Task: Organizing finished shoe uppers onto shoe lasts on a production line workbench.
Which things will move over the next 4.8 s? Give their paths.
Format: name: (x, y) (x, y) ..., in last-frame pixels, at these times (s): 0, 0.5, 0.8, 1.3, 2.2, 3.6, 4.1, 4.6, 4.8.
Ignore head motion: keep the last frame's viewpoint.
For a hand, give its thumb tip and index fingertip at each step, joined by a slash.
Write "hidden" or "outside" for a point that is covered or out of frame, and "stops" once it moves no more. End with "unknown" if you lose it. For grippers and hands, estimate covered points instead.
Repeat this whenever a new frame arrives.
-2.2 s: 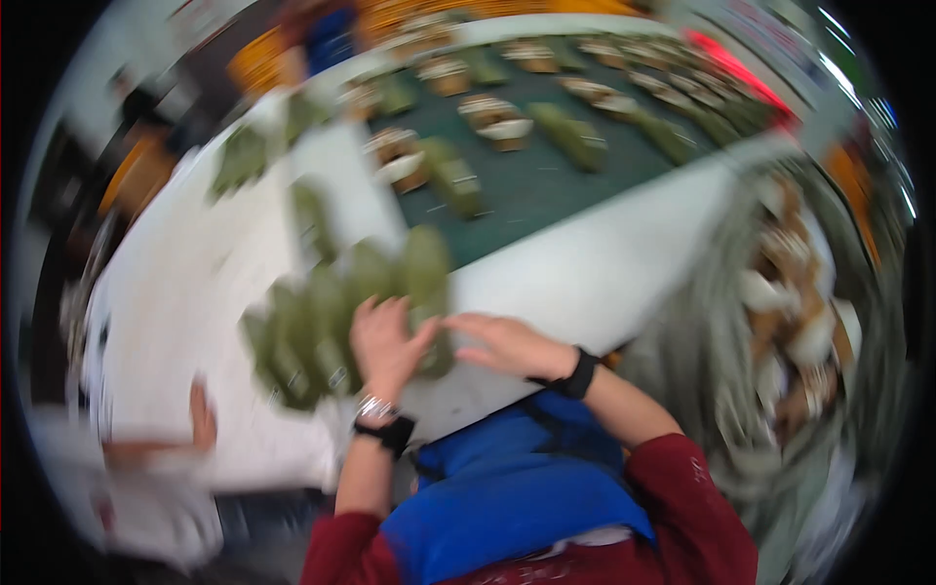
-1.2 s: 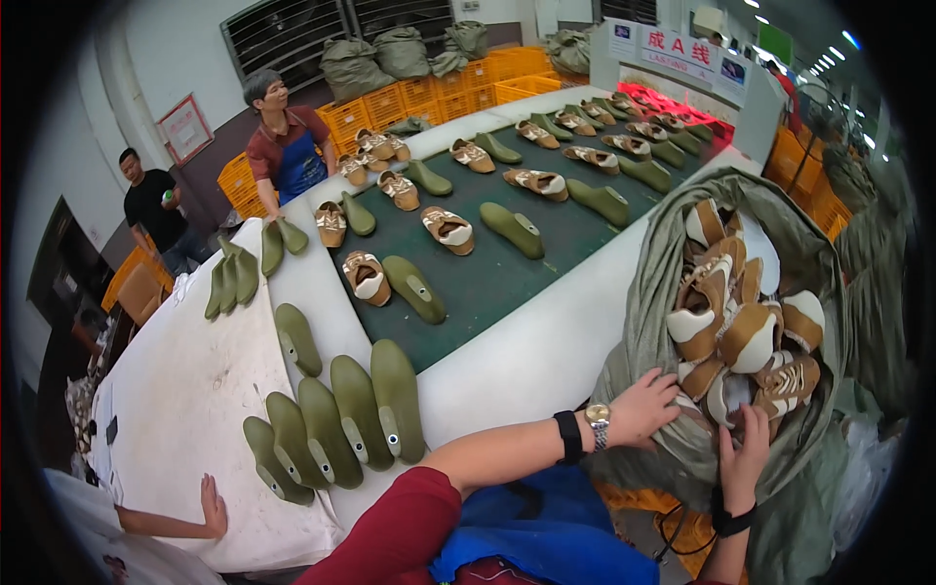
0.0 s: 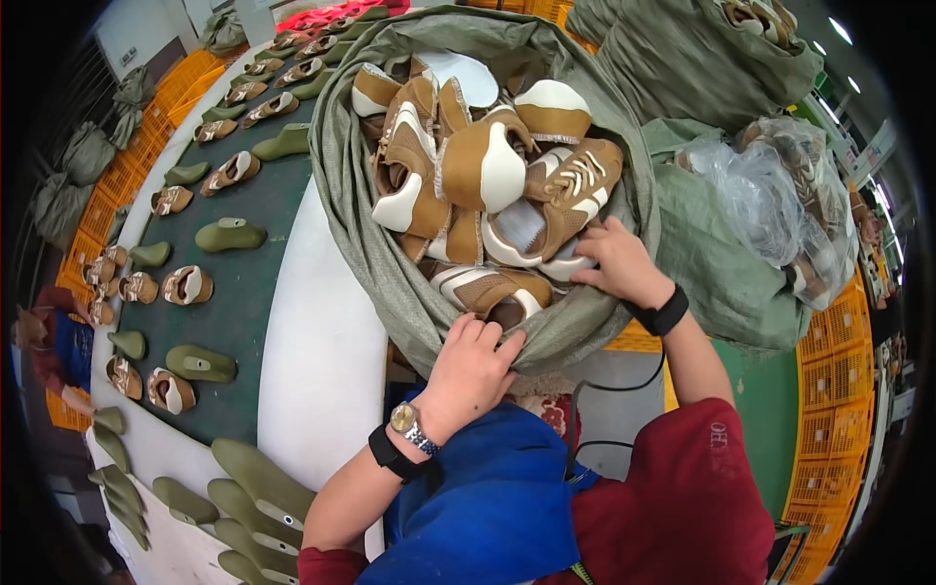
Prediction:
brown and white shoe upper: (490, 291) (490, 291) (478, 306) (478, 301) (273, 424) (290, 490) (289, 411) stops
brown and white shoe upper: (409, 164) (409, 164) (409, 164) (409, 164) (409, 164) (409, 164) (409, 164) (409, 164) (380, 171)
brown and white shoe upper: (483, 161) (483, 161) (483, 161) (483, 161) (483, 161) (483, 161) (483, 161) (477, 124) (473, 146)
brown and white shoe upper: (556, 202) (531, 173) (555, 156) stops
left hand: (508, 375)/(523, 334) (491, 375)/(507, 343) (489, 381)/(502, 348) (482, 382)/(493, 356) (210, 448)/(203, 409) (260, 519)/(263, 518) (350, 443)/(317, 415) (401, 254)/(369, 206) (413, 246)/(392, 225)
right hand: (582, 278)/(583, 255) (572, 224)/(568, 213) (539, 317)/(514, 297) (545, 302)/(529, 267) (418, 325)/(393, 342) (324, 381)/(328, 398) (368, 438)/(350, 426) (478, 147)/(483, 98) (474, 201)/(460, 146)

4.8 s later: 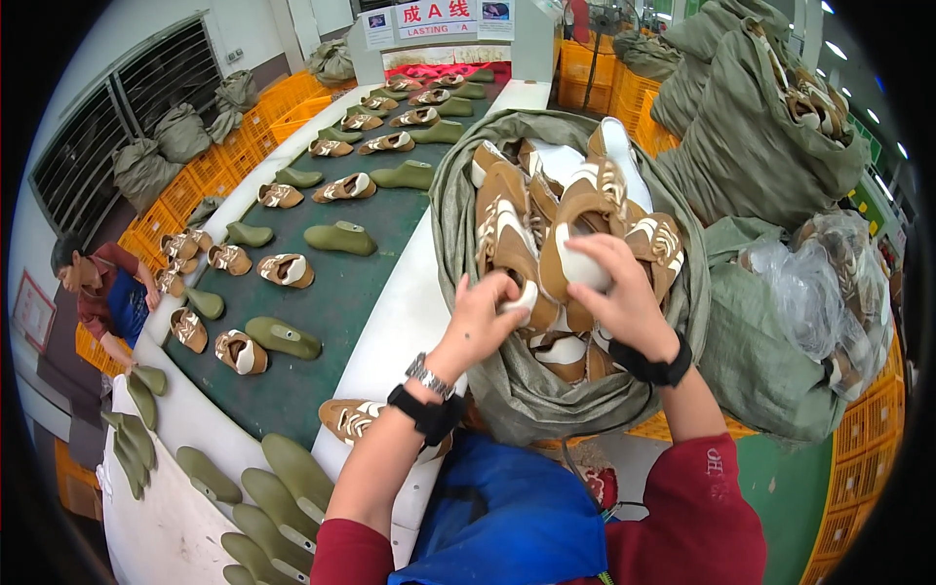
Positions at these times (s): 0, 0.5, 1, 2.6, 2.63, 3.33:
brown and white shoe upper: (507, 246) (402, 357) (369, 393) (382, 333) (375, 329) (109, 476)
brown and white shoe upper: (585, 241) (452, 271) (415, 330) (327, 324) (324, 323) (154, 422)
brown and white shoe upper: (654, 252) (654, 252) (654, 252) (646, 265) (639, 261) (328, 342)
left hand: (519, 312)/(505, 292) (485, 396)/(469, 366) (427, 395)/(408, 382) (362, 367)/(368, 353) (358, 364)/(366, 349) (148, 458)/(133, 445)
right hand: (579, 286)/(576, 241) (513, 382)/(474, 375) (569, 334)/(556, 318) (618, 316)/(631, 293) (613, 319)/(624, 297) (394, 407)/(382, 375)

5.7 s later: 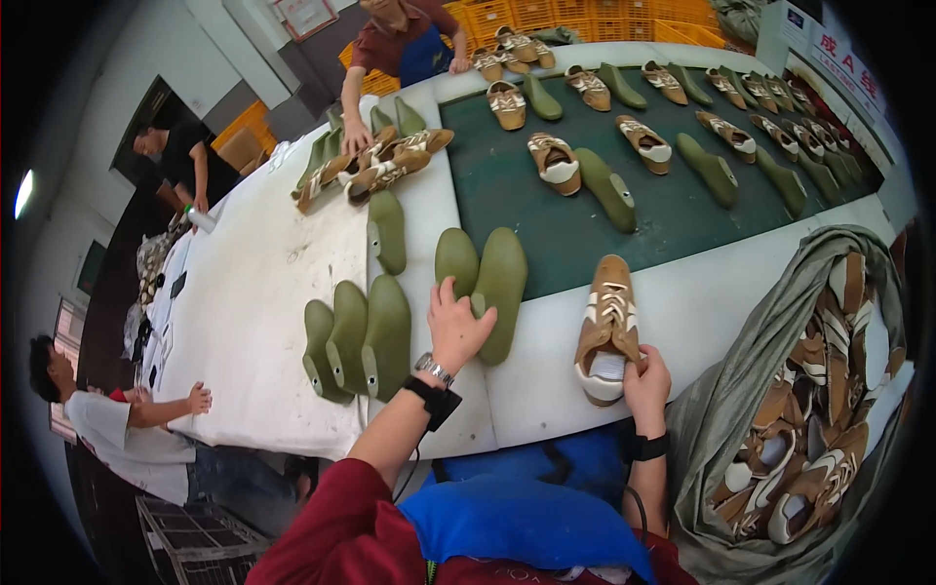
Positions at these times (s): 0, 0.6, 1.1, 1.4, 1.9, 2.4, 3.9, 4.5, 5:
brown and white shoe upper: (607, 331) (633, 313) (634, 309) (636, 309) (629, 314) (622, 318) (618, 307) (609, 309) (478, 188)
green plastic shoe last: (499, 292) (527, 216) (470, 327) (433, 375) (435, 385) hidden (434, 365) (452, 352) (457, 350)
green plastic shoe last: (455, 266) (485, 211) (492, 227) (492, 227) (492, 227) (494, 220) stops
left hand: (491, 314)/(469, 307) (524, 218)/(498, 218) (432, 315)/(443, 326) (419, 410)/(404, 397) (465, 361)/(487, 297) (505, 240)/(498, 216) (436, 407)/(429, 362) (456, 386)/(454, 370) (456, 399)/(456, 388)
right hand: (629, 364)/(635, 348) (646, 352)/(656, 335) (648, 346)/(656, 329) (652, 344)/(659, 327) (645, 351)/(654, 333) (639, 358)/(648, 340) (636, 343)/(645, 324) (596, 370)/(604, 341) (490, 222)/(481, 203)

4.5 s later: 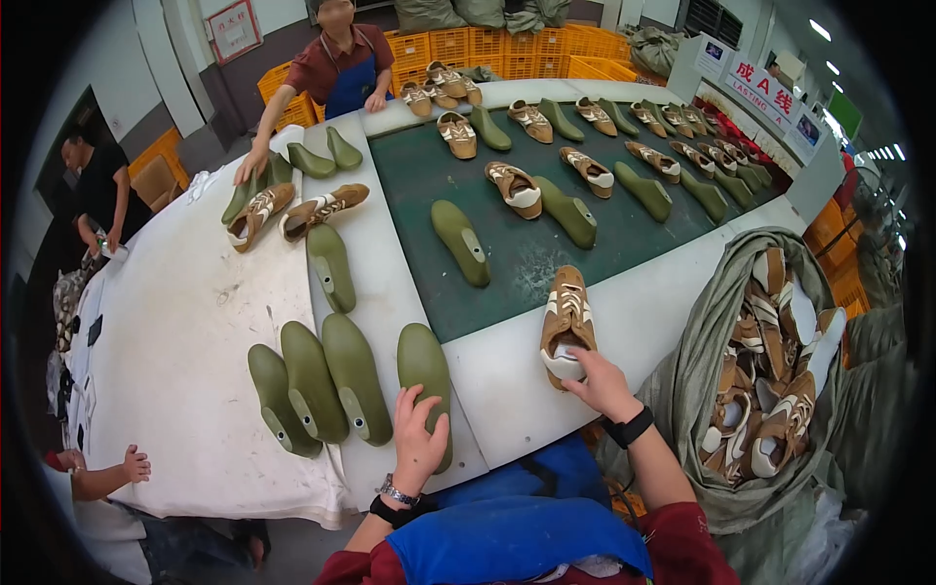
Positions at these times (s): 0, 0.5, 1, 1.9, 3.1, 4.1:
brown and white shoe upper: (567, 328) (424, 221) (432, 211) stops
green plastic shoe last: (461, 243) (461, 243) (452, 233) (505, 243) stops
brown and white shoe upper: hidden hidden hidden (767, 315) (760, 342) (762, 362)
left hand: (443, 419)/(437, 404) (446, 432)/(444, 421) (444, 433)/(443, 423) (426, 413)/(425, 407) (415, 411)/(414, 404) (429, 417)/(425, 403)
right hand: (569, 381)/(572, 355) (454, 256)/(443, 238) (460, 239)/(449, 224) (754, 362)/(754, 362) (750, 419)/(762, 402) (808, 396)/(797, 389)

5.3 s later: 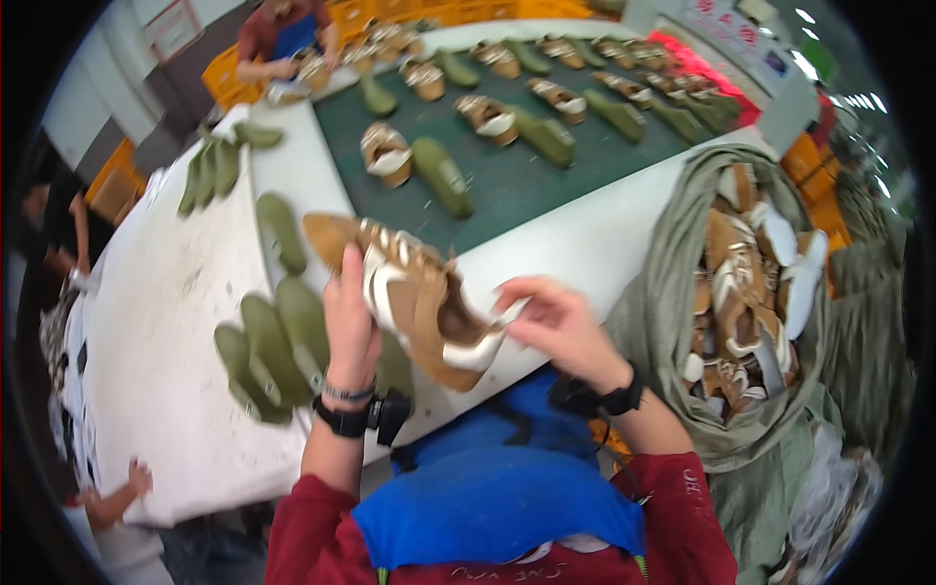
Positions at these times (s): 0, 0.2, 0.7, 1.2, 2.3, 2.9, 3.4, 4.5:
brown and white shoe upper: (736, 285) (736, 285) (736, 285) (736, 285) (757, 242) (750, 257) stops
brown and white shoe upper: (409, 300) (412, 313) (434, 327) (536, 297) stops
brown and white shoe upper: hidden hidden hidden (793, 322) (793, 322) (768, 354) (746, 380) (746, 380)
brown and white shoe upper: (803, 281) (803, 281) (803, 281) (803, 281) (803, 281) (803, 281) (801, 287) (778, 318)
left hand: (345, 251)/(374, 243) (343, 260)/(381, 250) (367, 284)/(399, 281) (389, 366)/(383, 348) (394, 358)/(390, 349) (391, 358)/(390, 348) (391, 356)/(388, 349) (384, 363)/(381, 356)
right hand: (507, 330)/(498, 289) (489, 377)/(481, 326) (487, 422)/(492, 396) (595, 355)/(595, 326) (778, 287)/(775, 278) (768, 379)/(780, 364) (795, 341)/(790, 342) (757, 368)/(763, 359)

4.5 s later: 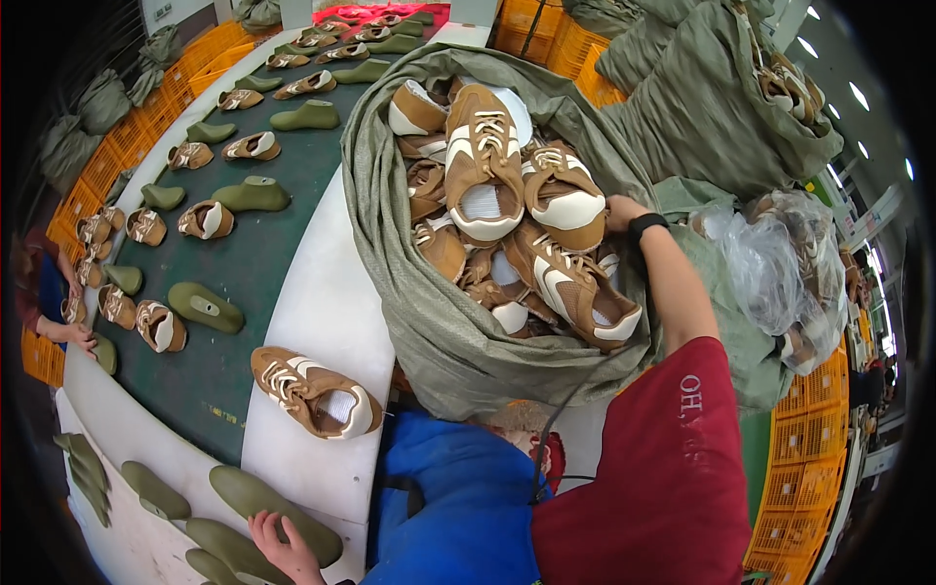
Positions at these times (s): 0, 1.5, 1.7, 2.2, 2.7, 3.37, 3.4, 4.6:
brown and white shoe upper: hidden (629, 73) (263, 247) (183, 563) (233, 505) (258, 550) (254, 549) (218, 529)
left hand: (284, 523)/(277, 520) (291, 523)/(273, 515) (284, 516)/(225, 500) (195, 568)/(168, 552) (218, 539)/(220, 500) (224, 566)/(215, 533) (221, 567)/(212, 534) (213, 535)/(216, 492)
right hand: (600, 234)/(600, 219) (723, 56)/(710, 50) (274, 120)/(271, 93) outside/(107, 543) (248, 504)/(218, 488) (265, 532)/(231, 521) (260, 524)/(227, 511) (304, 576)/(250, 560)

